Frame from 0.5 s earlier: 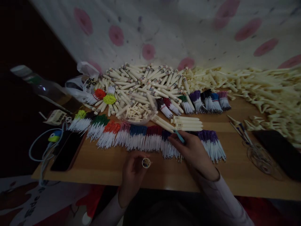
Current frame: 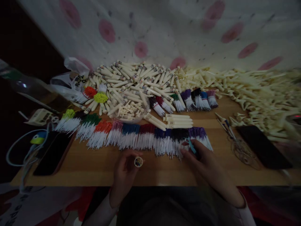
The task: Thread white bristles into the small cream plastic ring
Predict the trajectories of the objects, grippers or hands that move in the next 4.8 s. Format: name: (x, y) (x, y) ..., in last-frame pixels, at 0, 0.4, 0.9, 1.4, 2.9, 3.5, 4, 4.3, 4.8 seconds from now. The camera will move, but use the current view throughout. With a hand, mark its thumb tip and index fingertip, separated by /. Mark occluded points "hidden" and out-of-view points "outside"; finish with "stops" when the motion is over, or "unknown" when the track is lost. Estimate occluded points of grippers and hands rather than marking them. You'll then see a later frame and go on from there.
cream plastic pen barrel: (138, 162) (139, 162) (140, 162) (139, 162) (125, 163) (128, 162) (127, 163) (129, 167) (142, 172)
teal-handled tweezers: (191, 146) (192, 147) (190, 146) (189, 146) hidden hidden (122, 138) (134, 147) (160, 155)
white pen refill with pink end: hidden hidden hidden hidden hidden hidden hidden (125, 150) (145, 157)
left hand: (141, 159)/(138, 157) (140, 159)/(138, 157) (141, 160)/(138, 157) (141, 159)/(138, 156) (125, 161)/(123, 158) (125, 161)/(124, 159) (124, 162)/(123, 158) (125, 164)/(123, 157) (141, 167)/(139, 162)
right hand: (181, 147)/(183, 148) (192, 150)/(189, 154) (189, 149)/(186, 149) (190, 148)/(187, 149) (124, 131)/(124, 133) (117, 136)/(121, 131) (120, 142)/(119, 143) (128, 153)/(129, 155) (147, 151)/(147, 152)

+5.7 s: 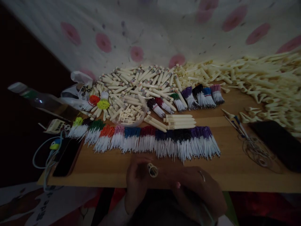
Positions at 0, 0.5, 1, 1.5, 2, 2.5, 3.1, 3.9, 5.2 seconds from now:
cream plastic pen barrel: (153, 171) (153, 172) (151, 168) (150, 163) (152, 167) (155, 171) (148, 170) (149, 173) (161, 172)
teal-handled tweezers: (173, 181) (189, 204) (177, 160) (166, 162) (166, 167) (163, 170) (159, 174) (158, 176) (172, 177)
left hand: (156, 167)/(151, 164) (154, 167)/(150, 165) (155, 165)/(150, 165) (154, 167)/(148, 163) (153, 170)/(149, 165) (147, 173)/(150, 167) (150, 171)/(143, 168) (151, 173)/(145, 170) (163, 176)/(161, 172)
right hand: (173, 175)/(166, 175) (169, 174)/(156, 170) (169, 171)/(168, 156) (171, 164)/(163, 162) (168, 167)/(162, 173) (187, 168)/(169, 172) (162, 179)/(158, 186) (168, 178)/(158, 189) (154, 176)/(158, 170)

